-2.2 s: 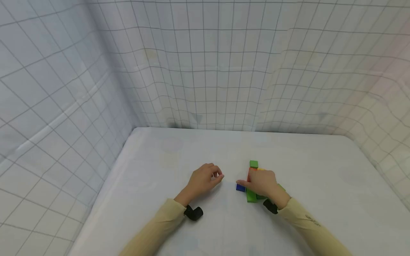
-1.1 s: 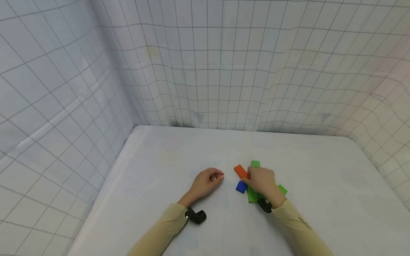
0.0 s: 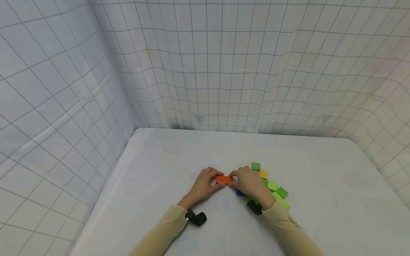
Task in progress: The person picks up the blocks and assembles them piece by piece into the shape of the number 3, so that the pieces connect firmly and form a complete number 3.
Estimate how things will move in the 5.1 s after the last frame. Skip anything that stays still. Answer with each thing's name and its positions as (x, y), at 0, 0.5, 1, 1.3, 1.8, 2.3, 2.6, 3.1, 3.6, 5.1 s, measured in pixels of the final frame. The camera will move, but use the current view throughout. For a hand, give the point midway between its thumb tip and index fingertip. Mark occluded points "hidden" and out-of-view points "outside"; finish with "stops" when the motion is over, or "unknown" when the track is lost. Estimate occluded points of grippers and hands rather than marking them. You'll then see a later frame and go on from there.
blue square block: (240, 192) (241, 189) (241, 188) (240, 182) stops
green square block: (256, 166) (256, 166) (256, 166) (256, 166) (256, 166) (256, 166) (256, 166) (256, 166) (256, 167) (242, 171)
right hand: (223, 182) (232, 190) (235, 189) (233, 184) (229, 182) (227, 184) (226, 184) (226, 181) (246, 166) (236, 171)

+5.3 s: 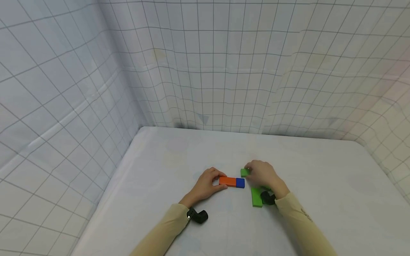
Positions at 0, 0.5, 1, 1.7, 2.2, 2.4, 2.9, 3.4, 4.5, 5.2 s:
green square block: (266, 184) (266, 184) (266, 184) (266, 184) (266, 184) (266, 184) (266, 184) (266, 185) (248, 192) (247, 192)
long green block: (257, 197) (257, 197) (257, 197) (257, 197) (262, 202) (270, 204) (278, 205) stops
right hand: (240, 172) (239, 175) (239, 176) (246, 181) (251, 200) (257, 202) (261, 192) (262, 189) (244, 194) (243, 194)

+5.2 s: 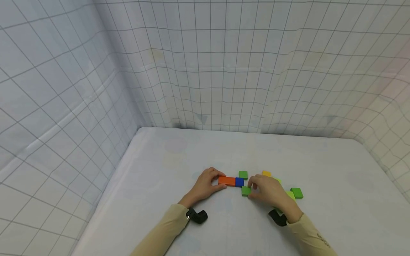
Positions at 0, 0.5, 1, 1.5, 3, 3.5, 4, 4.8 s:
yellow square block: (267, 174) (267, 174) (267, 174) (267, 174) (261, 185) (260, 194) (256, 199) (254, 207)
right hand: (242, 193) (242, 193) (255, 189) (263, 200) (256, 187) (255, 197) (250, 201) (247, 209)

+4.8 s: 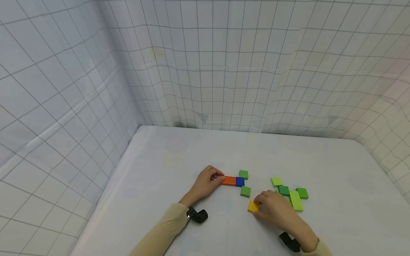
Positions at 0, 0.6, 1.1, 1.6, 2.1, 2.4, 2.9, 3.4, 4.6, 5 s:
long green block: hidden (284, 200) (284, 200) (284, 200) (284, 200) (284, 200) (284, 200) (284, 200) (269, 215) (262, 220)
yellow square block: (254, 207) (250, 203) (250, 203) (247, 202) stops
right hand: (248, 209) (244, 205) (244, 204) (241, 204) (241, 204) (241, 203) (243, 205) (260, 197) (262, 219) (259, 225)

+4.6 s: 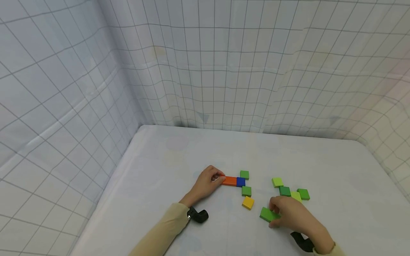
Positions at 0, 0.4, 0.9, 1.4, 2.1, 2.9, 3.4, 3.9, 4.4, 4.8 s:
long green block: (270, 216) (263, 221) (248, 227) (231, 222) (230, 208) stops
right hand: (263, 220) (260, 226) (247, 231) (231, 224) (230, 211) (231, 208) (232, 208) (232, 208) stops

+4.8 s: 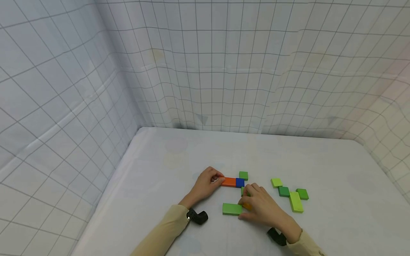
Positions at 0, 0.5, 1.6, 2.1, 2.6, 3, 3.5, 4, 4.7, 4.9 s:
lime square block: (277, 183) (277, 183) (274, 184) (267, 190) (267, 205) (265, 223) (252, 235) (234, 237) (223, 230) (220, 228)
right hand: (233, 212) (233, 211) (264, 184) (258, 191) (260, 206) (255, 227) (241, 239) (224, 241) (220, 231) (217, 230)

